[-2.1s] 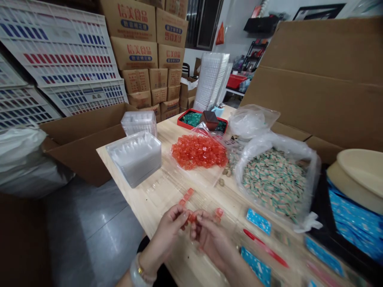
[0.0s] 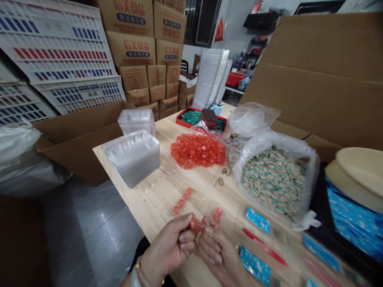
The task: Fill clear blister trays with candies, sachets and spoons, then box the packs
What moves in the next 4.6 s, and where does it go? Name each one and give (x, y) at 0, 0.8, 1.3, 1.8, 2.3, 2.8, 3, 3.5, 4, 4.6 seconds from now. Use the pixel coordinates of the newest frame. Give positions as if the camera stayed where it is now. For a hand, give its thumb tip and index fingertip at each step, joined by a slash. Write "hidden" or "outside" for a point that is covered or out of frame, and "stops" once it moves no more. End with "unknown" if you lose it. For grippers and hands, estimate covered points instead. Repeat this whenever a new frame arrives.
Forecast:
red wrapped candy: (196, 225) (195, 223) (199, 227) (197, 230) (190, 236) (172, 219) hidden hidden hidden (174, 223)
left hand: (193, 217)/(192, 222) (196, 215)/(191, 221) (192, 219)/(192, 225) (193, 231)/(194, 231) (186, 231)/(186, 236) (162, 221)/(163, 218) (159, 223)/(163, 219) (170, 219)/(175, 219) (173, 220)/(174, 218) (180, 197)/(183, 195)
right hand: (205, 226)/(207, 232) (196, 228)/(196, 234) (214, 232)/(215, 242) (203, 227)/(205, 234) (198, 232)/(198, 234) (172, 223)/(166, 222) (168, 221)/(166, 223) (185, 217)/(178, 214) (192, 220)/(187, 216) (195, 167)/(191, 162)

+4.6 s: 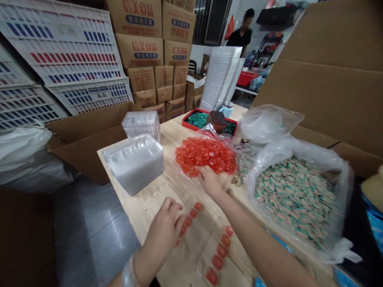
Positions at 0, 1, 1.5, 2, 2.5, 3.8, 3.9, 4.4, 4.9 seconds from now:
red wrapped candy: hidden (208, 182) (181, 197) (172, 175) (176, 180) stops
red wrapped candy: hidden hidden hidden hidden (188, 183) (209, 213) (208, 218) (204, 217) (197, 237)
left hand: (184, 212)/(187, 210) (194, 184)/(198, 182) (183, 196)/(184, 202) (164, 196)/(168, 188) (169, 218)/(176, 209) (209, 210)/(205, 211) (208, 210)/(205, 214) (205, 209)/(203, 219) (203, 240)/(198, 236)
right hand: (201, 175)/(197, 169) (209, 183)/(205, 182) (183, 199)/(182, 197) (173, 178)/(173, 180) (186, 188)/(183, 179) (209, 215)/(204, 217) (209, 218)/(206, 223) (207, 219)/(209, 224) (202, 235)/(200, 241)

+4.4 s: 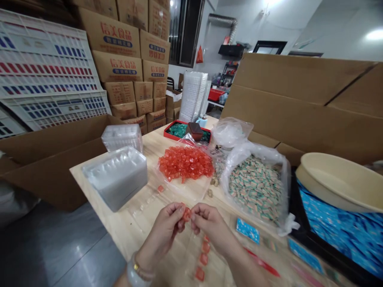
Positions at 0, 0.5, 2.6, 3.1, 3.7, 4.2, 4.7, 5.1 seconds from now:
red wrapped candy: (187, 214) (186, 226) (157, 194) stops
left hand: (187, 207)/(186, 217) (186, 233)/(183, 233) unknown
right hand: (190, 216)/(191, 220) (186, 230)/(185, 238) (173, 196)/(168, 197) (224, 162)/(220, 166) (244, 173)/(242, 166) (206, 115)/(208, 111) (186, 179)/(184, 180) (189, 182)/(186, 182)

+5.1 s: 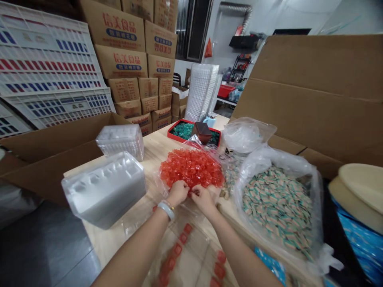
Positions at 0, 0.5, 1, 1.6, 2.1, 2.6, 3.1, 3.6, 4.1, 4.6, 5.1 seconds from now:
red wrapped candy: hidden hidden hidden hidden hidden (178, 212) (168, 213) (158, 214) (150, 215) stops
red wrapped candy: hidden hidden hidden hidden hidden hidden hidden (163, 203) (184, 199) (175, 233) (95, 281)
left hand: (187, 188)/(188, 190) (191, 186)/(190, 185) (196, 196)/(198, 194) (187, 186)/(189, 182) (184, 190)/(184, 190) (179, 211)/(181, 213) (136, 232)/(136, 224) (148, 224)/(153, 215) (188, 197)/(192, 195) (172, 229)/(178, 218) (141, 250)/(142, 263)
right hand: (194, 193)/(190, 192) (193, 193)/(193, 189) (203, 194)/(203, 189) (207, 197)/(203, 188) (211, 192)/(208, 190) (181, 217)/(174, 207) (146, 222)/(143, 221) (173, 200)/(172, 196) (192, 200)/(190, 195) (180, 234)/(177, 225) (140, 255)/(137, 251)

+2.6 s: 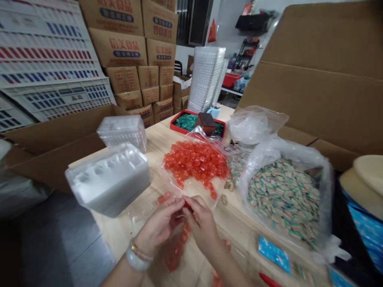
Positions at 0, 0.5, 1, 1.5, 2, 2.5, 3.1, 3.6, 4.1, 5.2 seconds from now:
red wrapped candy: (184, 204) (173, 205) (163, 206) (155, 206) stops
red wrapped candy: hidden hidden (184, 187) (196, 191) (184, 218) (151, 240) (147, 217) hidden hidden (148, 211)
red wrapped candy: hidden hidden hidden hidden hidden hidden hidden (185, 182) (186, 191) (187, 196)
left hand: (185, 203)/(187, 205) (142, 222)/(142, 215) (154, 215)/(159, 206) (194, 189)/(198, 187) (178, 220)/(184, 210) (148, 240)/(149, 252) (138, 228)/(143, 219) (176, 180)/(180, 176) (187, 186)/(190, 189) (188, 188)/(190, 197)
right hand: (187, 209)/(180, 199) (152, 213)/(149, 212) (178, 192)/(177, 188) (197, 192)/(195, 187) (186, 225)/(183, 216) (147, 245)/(144, 241) (152, 219)/(149, 213) (186, 185)/(184, 186) (190, 192)/(190, 190) (189, 194)/(186, 198)

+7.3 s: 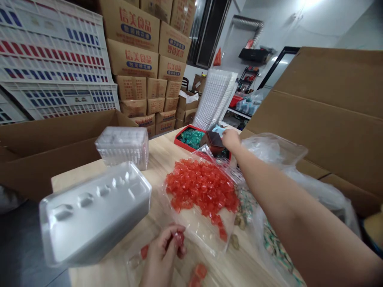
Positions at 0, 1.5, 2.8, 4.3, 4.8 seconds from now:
red wrapped candy: (179, 238) (131, 272) outside hidden hidden
left hand: (182, 233)/(185, 233) outside outside outside (199, 211)/(203, 190)
right hand: (222, 130)/(223, 134) (133, 275)/(130, 271) outside (124, 276)/(129, 270) (217, 242)/(211, 238)

